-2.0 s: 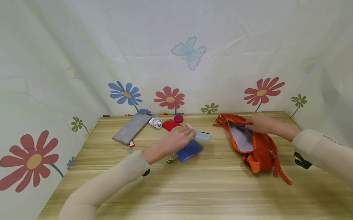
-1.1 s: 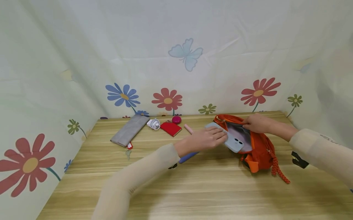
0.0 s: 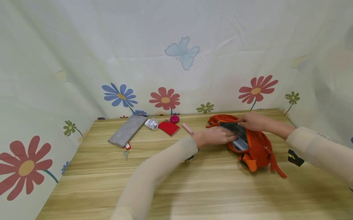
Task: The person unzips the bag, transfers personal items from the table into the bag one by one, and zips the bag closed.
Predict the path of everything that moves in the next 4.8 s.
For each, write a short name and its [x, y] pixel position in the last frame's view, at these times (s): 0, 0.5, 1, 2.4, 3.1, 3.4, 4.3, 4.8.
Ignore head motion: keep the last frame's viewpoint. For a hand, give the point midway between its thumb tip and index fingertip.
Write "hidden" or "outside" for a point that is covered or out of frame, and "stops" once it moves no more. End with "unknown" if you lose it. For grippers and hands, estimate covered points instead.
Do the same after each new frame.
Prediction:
left hand: [228, 137] [215, 133] [214, 131] [220, 128] [212, 129] [200, 132] [183, 151] [183, 151]

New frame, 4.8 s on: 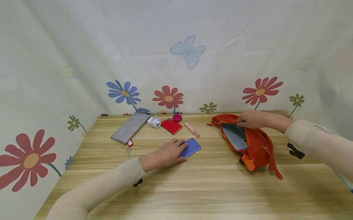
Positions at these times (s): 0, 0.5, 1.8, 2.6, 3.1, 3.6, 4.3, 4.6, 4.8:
blue card holder with keychain: [190, 148] [188, 148] [200, 150] [227, 145] [224, 145] [227, 145] [234, 141] stops
left hand: [184, 150] [182, 150] [190, 148] [213, 142] [211, 142] [214, 140] [221, 136] stops
right hand: [230, 125] [231, 125] [230, 125] [230, 124] [230, 124] [229, 123] [230, 127] [237, 131] [237, 130]

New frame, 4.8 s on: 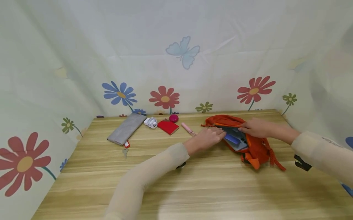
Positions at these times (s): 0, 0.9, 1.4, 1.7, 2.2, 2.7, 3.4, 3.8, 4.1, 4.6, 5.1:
left hand: [218, 134] [223, 133] [221, 138] [226, 141] [226, 142] [225, 141] [222, 141] [221, 142] [208, 133] [173, 125] [142, 122]

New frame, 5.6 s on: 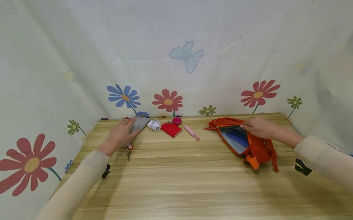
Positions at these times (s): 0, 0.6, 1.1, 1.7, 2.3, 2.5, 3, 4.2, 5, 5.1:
long grey pouch: [134, 128] [134, 128] [134, 127] [135, 126] [127, 120] [128, 120] [140, 120] [175, 129] [206, 137] [210, 138]
left hand: [135, 124] [135, 127] [134, 127] [133, 131] [126, 125] [127, 122] [139, 120] [174, 132] [201, 138] [205, 139]

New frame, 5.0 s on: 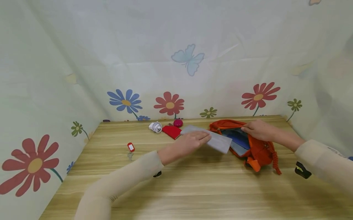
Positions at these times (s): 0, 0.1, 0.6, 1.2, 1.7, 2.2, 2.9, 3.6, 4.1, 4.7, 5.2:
long grey pouch: [207, 138] [210, 139] [218, 137] [225, 137] [228, 137] [228, 137] [229, 136] [231, 136] [237, 136] stops
left hand: [203, 140] [206, 140] [217, 138] [233, 140] [236, 143] [239, 144] [219, 135] [221, 133] [225, 134] [222, 131] [221, 127]
right hand: [237, 132] [238, 132] [236, 131] [235, 131] [235, 130] [233, 128] [235, 128] [232, 128] [230, 126] [234, 125] [234, 125]

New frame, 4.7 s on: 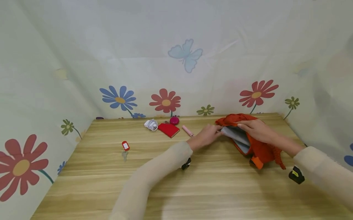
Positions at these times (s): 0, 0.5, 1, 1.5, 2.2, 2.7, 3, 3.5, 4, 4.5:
orange zip bag: [252, 141] [251, 141] [251, 142] [252, 141] [250, 142] [246, 140] [247, 143] [247, 145] stops
left hand: [220, 130] [219, 126] [219, 126] [219, 127] [217, 125] [214, 123] [209, 125] [194, 125] [184, 133] [200, 132]
right hand: [232, 124] [232, 124] [231, 124] [233, 123] [232, 120] [225, 120] [224, 126] [228, 135] [227, 138] [223, 125]

